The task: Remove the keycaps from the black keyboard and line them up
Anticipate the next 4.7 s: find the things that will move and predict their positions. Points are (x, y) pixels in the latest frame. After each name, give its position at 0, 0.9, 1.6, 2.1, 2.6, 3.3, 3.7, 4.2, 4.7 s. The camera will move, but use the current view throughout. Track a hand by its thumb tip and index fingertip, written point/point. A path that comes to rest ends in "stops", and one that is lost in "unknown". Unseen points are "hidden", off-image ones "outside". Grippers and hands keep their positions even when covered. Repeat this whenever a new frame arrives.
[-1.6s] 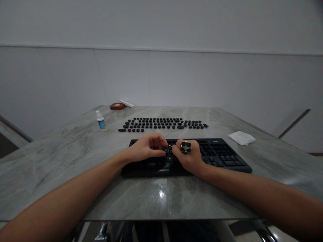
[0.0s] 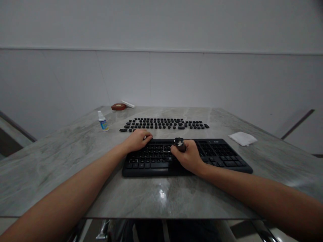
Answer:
left hand: (152, 138)/(153, 140) (145, 137)/(153, 135) (140, 137)/(151, 135) (139, 139)/(148, 139) (140, 137)/(150, 130) (144, 136)/(148, 137) (143, 136)/(150, 133) (146, 136)/(149, 138) (145, 136)/(150, 137)

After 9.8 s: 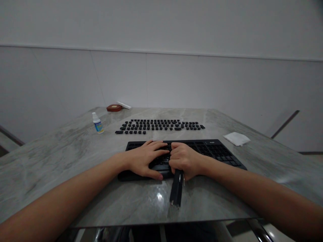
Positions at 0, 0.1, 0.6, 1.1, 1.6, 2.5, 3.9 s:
black keycap puller with wire loop: (178, 180) (179, 179) (171, 154) (172, 153) (174, 142) (175, 145) (178, 142)
left hand: (161, 181)/(171, 154) (162, 179)/(171, 156) (164, 158)/(167, 159) (165, 157)/(168, 158) (166, 158)/(167, 159) (169, 164)/(171, 165) (164, 152)/(166, 150)
right hand: (172, 172)/(176, 171) (173, 172)/(178, 171) (174, 160)/(180, 162) (171, 157)/(180, 160) (170, 153)/(177, 155) (171, 153)/(179, 156) (173, 147)/(183, 151)

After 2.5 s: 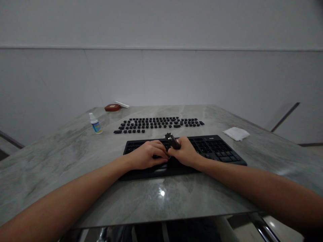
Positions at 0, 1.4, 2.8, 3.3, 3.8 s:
black keycap puller with wire loop: (173, 143) (177, 139) (178, 140) (181, 141) (182, 140)
black keycap: hidden (167, 152) (165, 145) stops
left hand: (168, 161)/(170, 163) (163, 150)/(164, 148) (161, 147)/(164, 137) (160, 146)/(165, 139) (160, 144)/(163, 140)
right hand: (170, 151)/(178, 154) (172, 144)/(182, 149) stops

